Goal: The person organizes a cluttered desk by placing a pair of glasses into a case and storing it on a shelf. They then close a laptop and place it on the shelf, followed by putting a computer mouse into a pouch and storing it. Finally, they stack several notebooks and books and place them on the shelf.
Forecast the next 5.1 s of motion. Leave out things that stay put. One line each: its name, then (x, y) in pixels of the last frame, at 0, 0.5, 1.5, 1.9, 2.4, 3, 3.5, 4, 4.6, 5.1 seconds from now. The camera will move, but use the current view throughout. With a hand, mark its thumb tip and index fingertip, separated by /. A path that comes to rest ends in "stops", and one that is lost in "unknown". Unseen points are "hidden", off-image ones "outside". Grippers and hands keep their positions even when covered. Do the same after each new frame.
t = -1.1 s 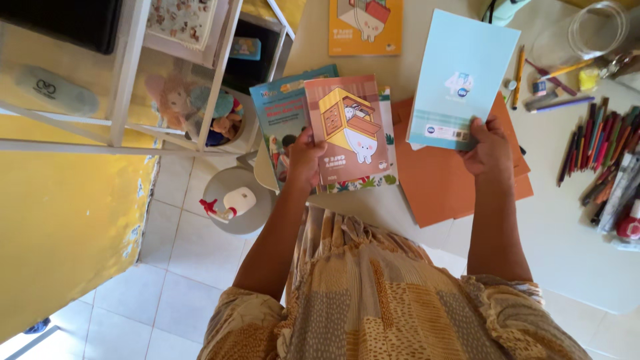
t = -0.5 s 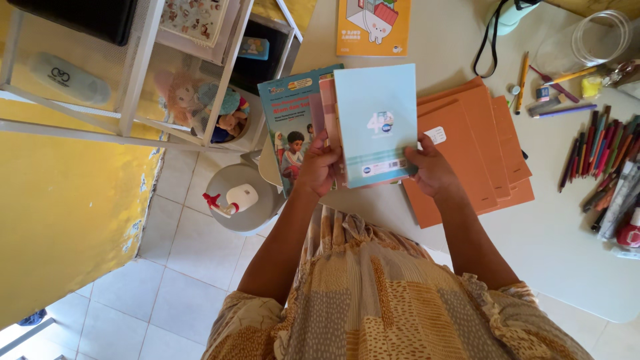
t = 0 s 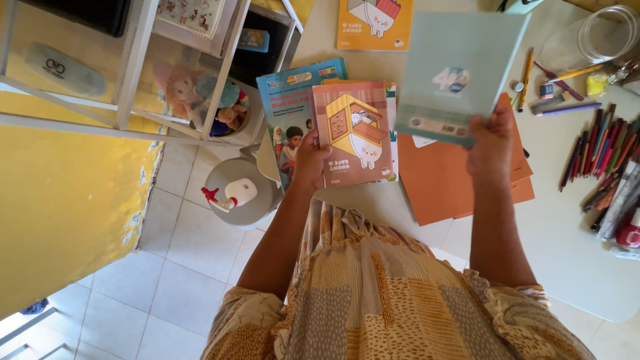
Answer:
light blue bunny notebook: (458, 78) (401, 107) (362, 107) (420, 95) (367, 138) (365, 130) (365, 130) (365, 130) hidden hidden
pinkish-brown bunny notebook: (353, 133) (352, 138) (315, 111) hidden hidden hidden hidden hidden hidden hidden
bright orange bunny notebook: (375, 18) (375, 18) (375, 18) (375, 18) (375, 18) (375, 18) (386, 7) (439, 106) (360, 133) (369, 137)
notebook stack with dinosaur cover: (391, 135) (391, 135) (391, 135) (391, 135) (391, 135) (391, 135) (391, 135) (391, 135) (391, 135) (328, 105)
left hand: (329, 148)/(324, 129) (327, 148)/(325, 132) (332, 131)/(327, 110) (311, 110)/(312, 103) (334, 122)/(310, 114) (349, 132)/(311, 113) (350, 132)/(313, 111) (347, 130)/(311, 109) (352, 132)/(311, 118) (354, 132)/(330, 120)
right hand: (472, 119)/(484, 102) (447, 129)/(451, 123) (396, 127)/(392, 113) (470, 100)/(461, 76) (346, 103)/(336, 105) (391, 40)/(418, 27) (402, 40)/(415, 32) (445, 55)/(438, 48) (364, 98)/(375, 75) (382, 140)/(397, 124)

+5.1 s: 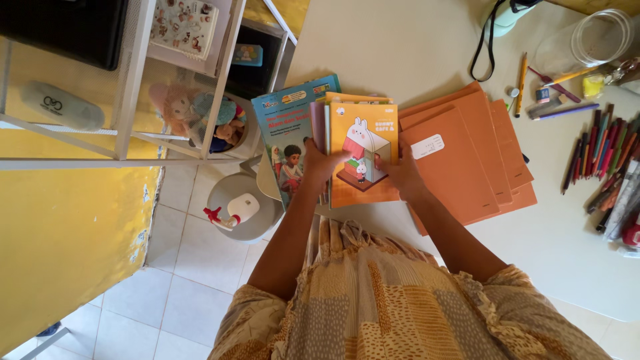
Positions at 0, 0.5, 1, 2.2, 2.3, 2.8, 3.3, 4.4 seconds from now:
bright orange bunny notebook: (364, 155) (411, 117) (421, 70) (403, 38) (402, 43) (391, 47) stops
notebook stack with dinosaur cover: (322, 126) (411, 71) (421, 48) hidden hidden hidden hidden hidden
left hand: (348, 153)/(325, 142) (375, 124)/(358, 84) (390, 79)/(371, 36) (388, 51)/(365, 54) (389, 52)/(363, 55) (358, 103)/(349, 97) (386, 181)/(381, 164) (402, 186)/(400, 174)
right hand: (376, 159)/(391, 141) (416, 125)/(419, 99) (427, 78)/(441, 42) (418, 46)/(428, 46) (417, 47)/(436, 42) (455, 140)/(473, 119) (463, 178)/(470, 172) (461, 174)/(477, 163)

